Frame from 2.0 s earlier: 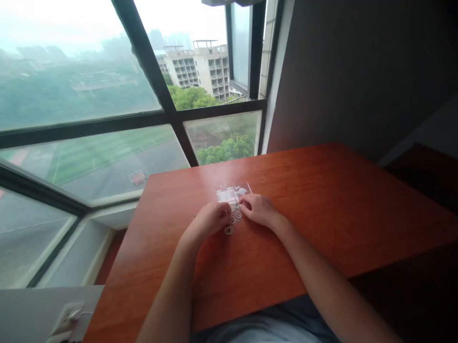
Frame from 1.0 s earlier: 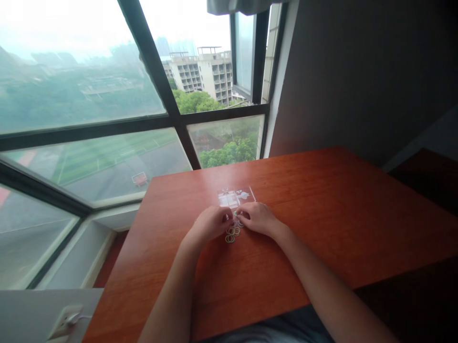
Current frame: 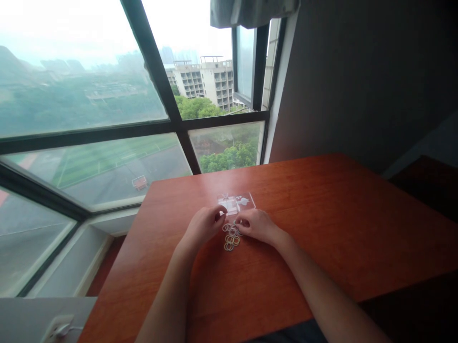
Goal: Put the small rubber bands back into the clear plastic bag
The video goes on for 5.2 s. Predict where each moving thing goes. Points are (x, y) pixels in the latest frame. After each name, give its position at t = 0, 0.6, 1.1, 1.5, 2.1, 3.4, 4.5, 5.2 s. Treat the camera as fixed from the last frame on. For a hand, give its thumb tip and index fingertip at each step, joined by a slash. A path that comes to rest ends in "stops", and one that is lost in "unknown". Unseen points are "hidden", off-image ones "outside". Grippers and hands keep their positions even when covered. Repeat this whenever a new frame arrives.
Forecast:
small pale rubber band: (235, 225) (237, 215) (235, 212) (234, 212) (224, 201) hidden hidden hidden
small pale rubber band: hidden hidden hidden hidden hidden hidden (242, 223) (242, 207)
left hand: (223, 217)/(226, 217) (222, 219)/(224, 220) (232, 216)/(234, 216) (231, 215)/(232, 217) (221, 203)/(223, 205) (212, 202)/(214, 200) (215, 205)/(217, 204) (218, 206)/(220, 205)
right hand: (238, 226)/(237, 226) (239, 217)/(238, 219) (237, 213)/(237, 215) (237, 212)/(238, 214) (239, 218)/(237, 218) (242, 222)/(238, 221) (246, 223)/(245, 225) (245, 210)/(244, 210)

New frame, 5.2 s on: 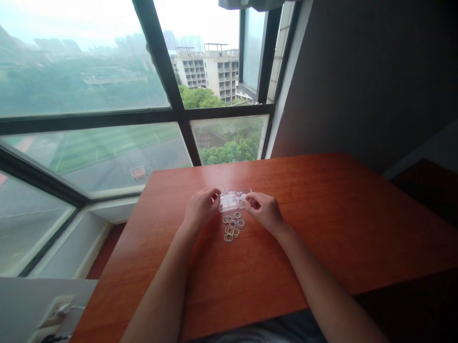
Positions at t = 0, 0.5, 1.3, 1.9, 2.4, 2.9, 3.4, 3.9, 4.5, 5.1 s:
pink rubber band: hidden (196, 218) (196, 218) (196, 218) (196, 218) (206, 224) (220, 228) (225, 228) stops
small pale rubber band: (243, 200) (244, 200) (231, 197) hidden hidden hidden hidden hidden hidden hidden
small pale rubber band: hidden hidden hidden hidden hidden (238, 215) (240, 215) (242, 204) (238, 205) (234, 204)
left hand: (219, 198)/(221, 196) (243, 203)/(245, 204) (231, 198)/(231, 200) (214, 192)/(214, 194) (207, 191)/(207, 190) (211, 220)/(210, 224) (228, 223)/(226, 230) (227, 214)/(228, 218) (238, 208)/(236, 208) (232, 207)/(233, 209)
right hand: (246, 202)/(245, 203) (247, 201)/(246, 202) (245, 202)/(243, 202) (242, 209)/(241, 209) (242, 214)/(240, 213) (242, 215)/(240, 214) (244, 216)/(240, 215) (243, 206)/(242, 206) stops

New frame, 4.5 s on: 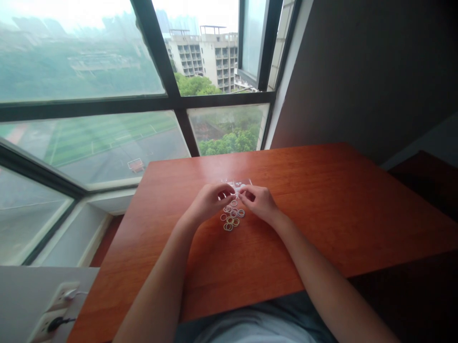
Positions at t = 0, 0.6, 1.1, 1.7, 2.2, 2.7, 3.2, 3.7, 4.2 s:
small pale rubber band: (237, 194) (233, 193) (214, 182) hidden hidden hidden hidden hidden hidden
small pale rubber band: hidden hidden hidden (237, 207) (240, 203) (240, 201) (241, 190) (241, 191) (222, 183)
left hand: (236, 198)/(235, 198) (230, 197)/(232, 199) (212, 182)/(212, 183) (214, 185)/(215, 184) (215, 185)/(217, 185) (217, 187)/(218, 186) (225, 188)/(227, 188) (241, 194)/(242, 194) (223, 184)/(223, 185)
right hand: (240, 196)/(239, 196) (240, 196)/(239, 196) (239, 202)/(237, 201) (239, 206)/(236, 206) (242, 202)/(241, 203) (243, 202)/(242, 203) (243, 194)/(242, 193) stops

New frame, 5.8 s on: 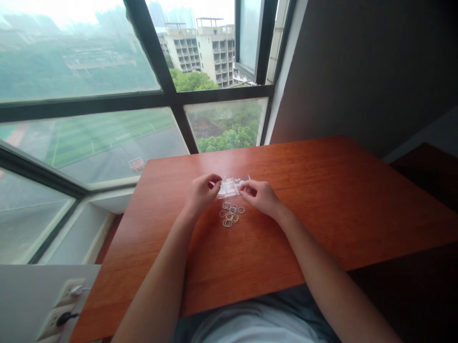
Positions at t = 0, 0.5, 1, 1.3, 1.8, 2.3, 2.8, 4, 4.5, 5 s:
small pale rubber band: (240, 191) (240, 188) (219, 180) (217, 180) hidden hidden hidden hidden hidden hidden
small white rubber band: (241, 210) (241, 210) (241, 210) (241, 210) (241, 210) (241, 208) (239, 200) (219, 180) hidden hidden
left hand: (220, 183)/(222, 182) (239, 191)/(240, 192) (220, 181)/(219, 182) (216, 181)/(216, 181) stops
right hand: (241, 194)/(240, 194) (242, 191)/(240, 189) (242, 190)/(241, 190) (241, 191)/(240, 191) (242, 202)/(238, 201) (242, 207)/(241, 209) (241, 201)/(240, 200) (243, 191)/(241, 190) (235, 206)/(232, 206) (230, 224)/(225, 225)

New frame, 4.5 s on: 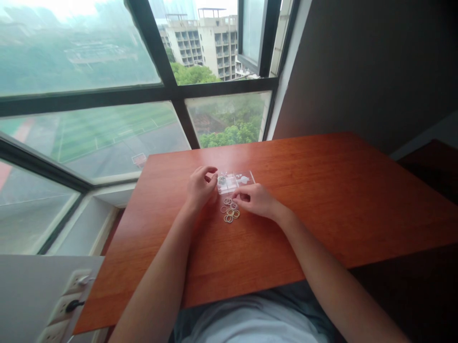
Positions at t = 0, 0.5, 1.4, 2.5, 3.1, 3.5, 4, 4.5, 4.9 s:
yellow rubber band: (229, 218) (226, 218) (242, 179) (220, 173) (222, 178) hidden hidden hidden hidden
small pale rubber band: hidden hidden hidden hidden hidden (234, 205) (234, 204) (236, 193) (241, 181)
left hand: (216, 176)/(217, 172) (217, 176)/(218, 173) (220, 177)/(221, 175) (219, 174)/(218, 175) (218, 176)/(219, 176) (218, 176)/(219, 175) (218, 176)/(219, 175) (219, 177)/(221, 176) (228, 179)/(229, 180)
right hand: (235, 201)/(233, 201) (230, 219)/(226, 220) (245, 181)/(245, 182) (244, 182)/(243, 182) (243, 183)/(242, 183) (236, 201)/(234, 202) (237, 205)/(234, 206) (238, 196)/(236, 196) (242, 184)/(243, 184)

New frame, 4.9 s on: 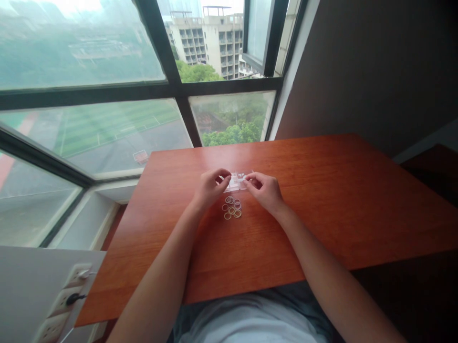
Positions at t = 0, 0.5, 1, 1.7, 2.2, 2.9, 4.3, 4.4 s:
small pale rubber band: (243, 180) (242, 181) (223, 175) hidden hidden hidden hidden hidden
small pale rubber band: hidden hidden (230, 200) (230, 200) (230, 201) (237, 186) (224, 176) (224, 177)
left hand: (231, 178)/(231, 178) (241, 185)/(243, 186) (220, 178)/(221, 179) (219, 180)/(221, 179) (219, 181)/(223, 180) (228, 181)/(230, 181) (222, 174)/(222, 176) (221, 174)/(221, 175)
right hand: (245, 183)/(245, 183) (244, 184)/(244, 184) (244, 185)/(244, 186) (237, 195)/(235, 193) (234, 202)/(233, 202) (239, 188)/(237, 188) (243, 185)/(241, 184) (243, 185)/(241, 185)

